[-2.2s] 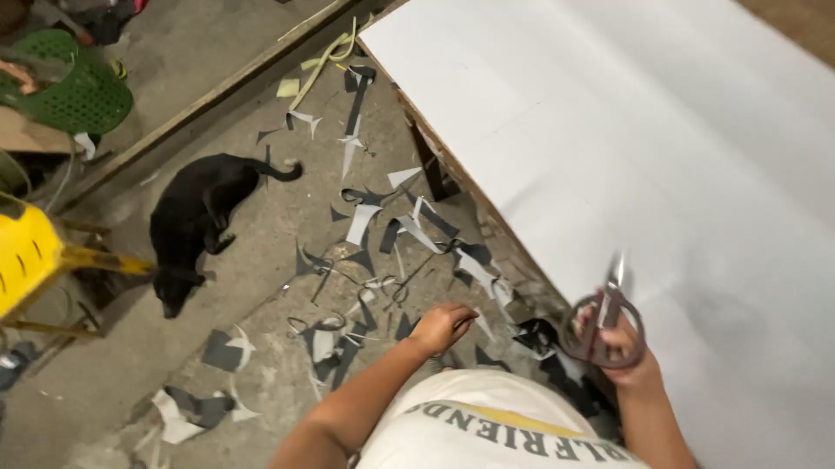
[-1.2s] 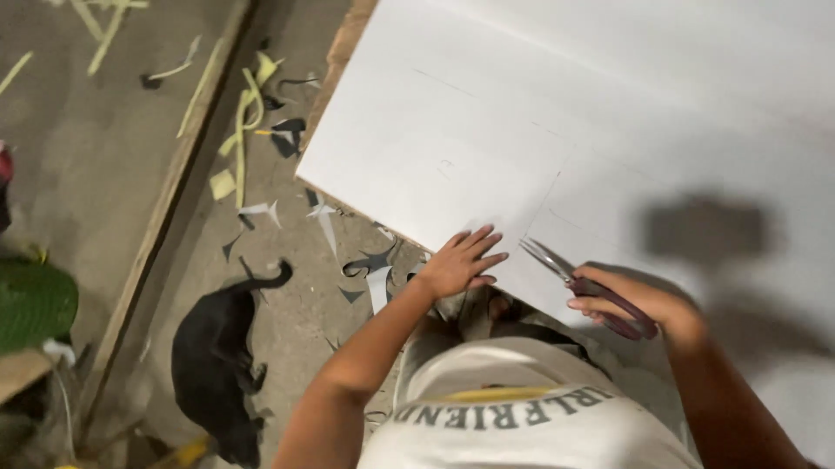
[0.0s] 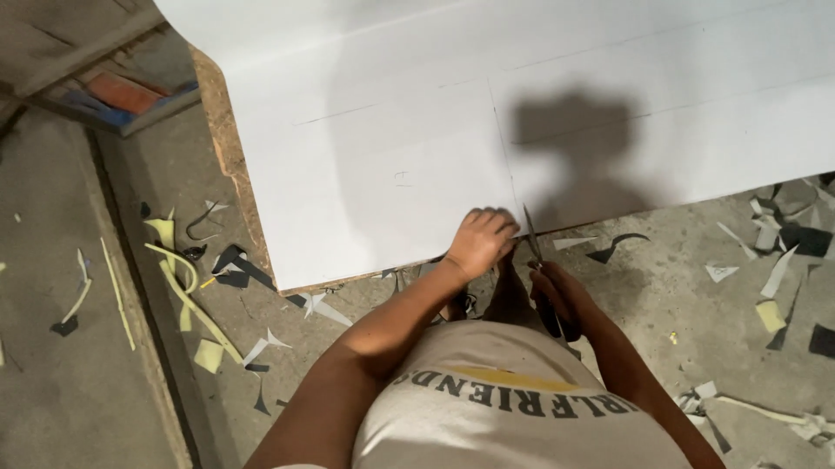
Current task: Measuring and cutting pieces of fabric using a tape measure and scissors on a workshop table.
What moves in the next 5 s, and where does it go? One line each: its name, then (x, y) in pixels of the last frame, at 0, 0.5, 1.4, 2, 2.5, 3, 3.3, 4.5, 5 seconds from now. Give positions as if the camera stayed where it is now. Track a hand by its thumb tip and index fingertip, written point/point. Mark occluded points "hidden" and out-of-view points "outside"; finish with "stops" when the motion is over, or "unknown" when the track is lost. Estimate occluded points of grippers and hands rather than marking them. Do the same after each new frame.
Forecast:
maroon-handled scissors: (544, 276) (542, 266) (530, 223) (521, 188) (513, 151) (512, 140) (522, 143) (540, 99) (545, 64)
left hand: (515, 238)/(514, 232) (521, 232)/(515, 236) (512, 230)/(510, 231) (505, 237)/(502, 240) (505, 246)/(507, 247) (508, 246)/(506, 245) (504, 218)/(493, 218) (507, 128)/(486, 109) (503, 141)/(499, 138)
right hand: (545, 264)/(536, 261) (530, 257)/(531, 260) (509, 209)/(512, 227) (501, 168)/(514, 198) (492, 132)/(502, 159) (493, 117)/(501, 144) (503, 122)/(508, 146) (516, 89)/(523, 115) (533, 88)/(549, 83)

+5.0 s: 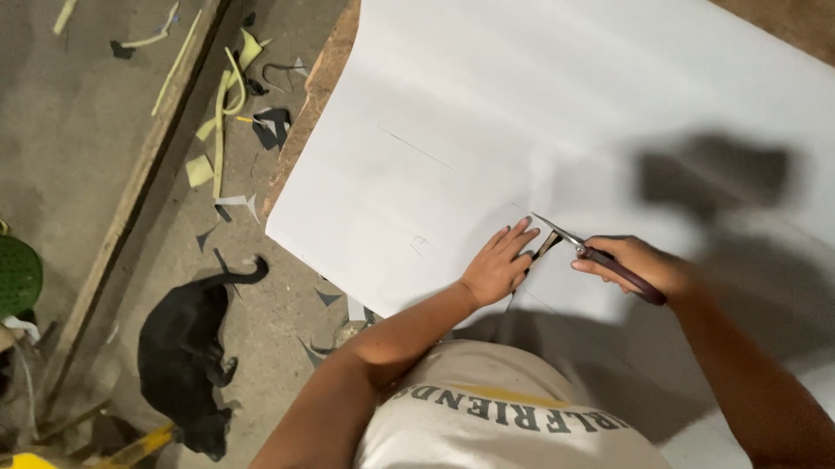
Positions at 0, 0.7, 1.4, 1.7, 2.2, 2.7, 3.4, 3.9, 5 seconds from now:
maroon-handled scissors: (603, 259) (570, 235) (515, 197) (485, 180) (390, 128) (348, 111) (606, 402) outside outside
large black fabric rectangle with white backing: hidden hidden (379, 219) (379, 219) (379, 219) (379, 219) (377, 262) outside (635, 374)
left hand: (524, 269)/(522, 266) (533, 276)/(534, 273) (532, 277)/(532, 277) (535, 278)/(536, 276) (544, 276)/(550, 268) (536, 285)/(541, 279) (437, 277)/(435, 267) outside (519, 360)/(546, 334)
right hand: (576, 266)/(591, 274) (542, 241)/(549, 239) (490, 205)/(500, 198) (456, 193)/(470, 182) (357, 142)/(378, 136) (309, 122)/(325, 108) (604, 391)/(601, 393) outside outside

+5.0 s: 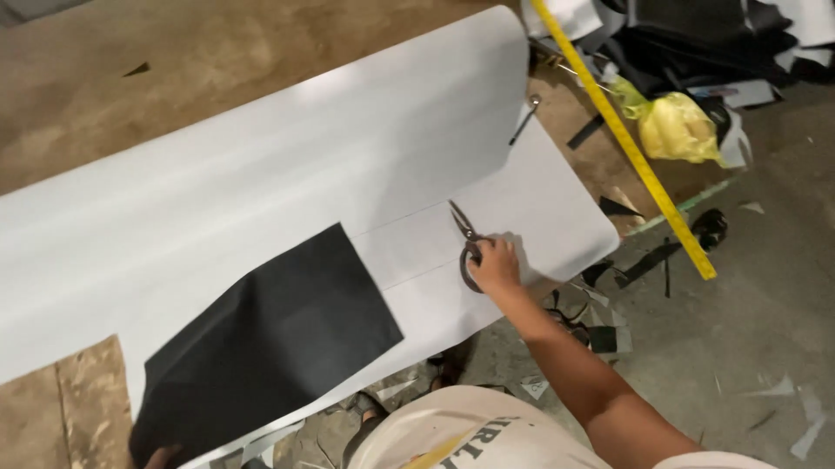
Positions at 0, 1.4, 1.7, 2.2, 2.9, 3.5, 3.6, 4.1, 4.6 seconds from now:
maroon-handled scissors: (472, 250) (487, 258) stops
large black fabric rectangle with white backing: (267, 349) (242, 352) (290, 318) (321, 319) (304, 329) (304, 329) (305, 329) (311, 328) (301, 335)
left hand: (208, 437)/(195, 401) (194, 428)/(163, 407) (331, 341)/(315, 305) (283, 334)/(265, 316) (290, 340)/(267, 321) (296, 338)/(272, 320) (297, 338)/(272, 320) (298, 337)/(273, 319) (284, 336)/(243, 310)
right hand: (470, 259)/(479, 245) (375, 350)/(363, 332) (354, 301)/(362, 313) (373, 296)/(377, 299) (367, 321)/(383, 314) (380, 310)/(385, 306) (380, 309)/(386, 303) (385, 305)/(391, 301) (377, 344)/(384, 338)

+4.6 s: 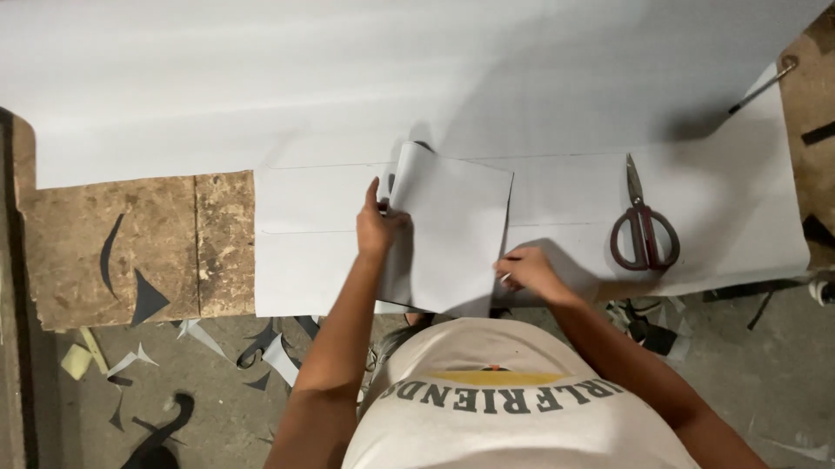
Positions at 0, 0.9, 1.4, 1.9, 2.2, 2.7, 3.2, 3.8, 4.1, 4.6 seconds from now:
maroon-handled scissors: (642, 223) (642, 223) (641, 217) (552, 300) (542, 301) (545, 298) (549, 301) (568, 307) (578, 295) (586, 284)
large black fabric rectangle with white backing: (447, 231) (439, 231) (460, 228) (474, 234) (484, 242) (481, 242) (479, 241) (471, 240) stops
left hand: (405, 221)/(374, 180) (494, 241)/(499, 217) (505, 245)/(525, 230) (519, 262)/(539, 247) (526, 277)/(546, 261) (527, 285)/(551, 265) (525, 283)/(553, 263) (527, 291)/(548, 268) stops
right hand: (499, 264)/(502, 260) (491, 268)/(494, 266) (622, 235)/(650, 209) (540, 291)/(546, 289) (542, 282)/(532, 299) (542, 270)/(534, 292) (548, 279)/(542, 303) (559, 292)/(555, 307) (563, 288)/(566, 302) (571, 279)/(578, 289)

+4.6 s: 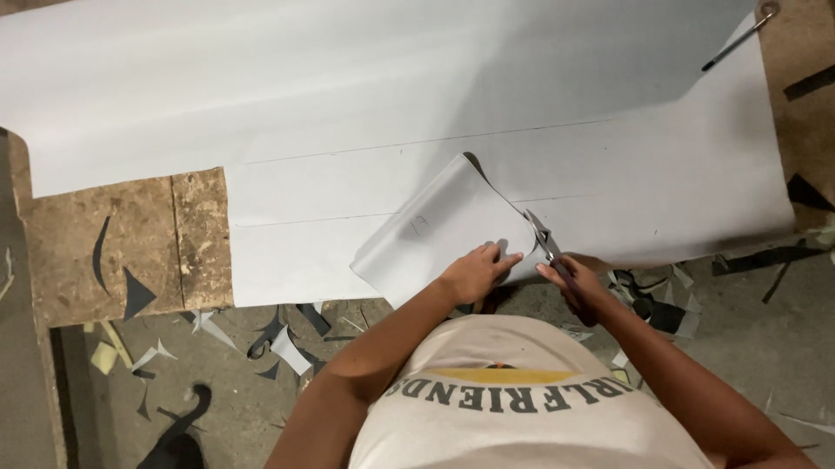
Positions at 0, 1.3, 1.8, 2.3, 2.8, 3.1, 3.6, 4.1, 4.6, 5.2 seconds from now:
maroon-handled scissors: (560, 267) (564, 272) (556, 232) (628, 234) (697, 236) (532, 325) (450, 310) (447, 313) (440, 300) (433, 270)
large black fabric rectangle with white backing: (441, 232) (441, 233) (459, 235) (777, 72) hidden hidden hidden hidden hidden hidden
left hand: (496, 279)/(520, 252) (497, 279)/(521, 256) (500, 288)/(531, 268) (452, 316)/(458, 320) (420, 297)/(426, 294) (408, 283)/(413, 285) (427, 280)/(425, 288) (430, 281)/(426, 282) (429, 280)/(426, 284) (425, 291)/(422, 294)
right hand: (538, 263)/(549, 272) (542, 263)/(551, 269) (528, 235)/(544, 220) (787, 127)/(804, 99) (685, 214)/(682, 220) (527, 346)/(523, 324) (438, 317)/(435, 322) (425, 312)/(443, 314) (420, 288)/(427, 299) (406, 252)/(425, 261)

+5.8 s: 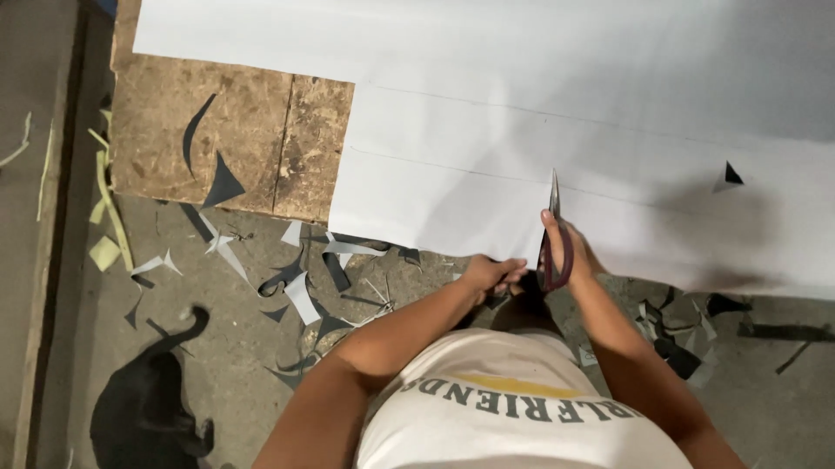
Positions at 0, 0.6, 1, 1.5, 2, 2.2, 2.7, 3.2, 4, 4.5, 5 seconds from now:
maroon-handled scissors: (556, 236) (603, 233) (607, 202) (578, 197) (517, 189) (491, 186) (408, 169) (396, 156) (777, 177) (727, 224) (731, 224)
narrow black fabric rectangle with white backing: hidden hidden hidden (436, 220) (431, 220) (429, 221) (431, 231) (432, 241) (609, 206) (605, 183) (587, 197)
left hand: (524, 269)/(518, 272) (552, 213)/(540, 193) (546, 208)/(546, 212) (543, 217)/(545, 225) (543, 230)/(543, 238) (541, 237)/(542, 244) (541, 261)/(540, 253) (490, 272)/(486, 267) (467, 181)/(461, 178) (542, 141)/(517, 124) (580, 221)/(576, 193)
right hand: (543, 210)/(543, 230) (576, 230)/(577, 241) (586, 207)/(599, 218) (558, 208)/(569, 211) (493, 201)/(510, 202) (462, 197)/(483, 198) (379, 184)/(403, 186) (365, 162)/(393, 168) (760, 158)/(765, 168) (716, 224)/(736, 214) (630, 202)/(645, 196)

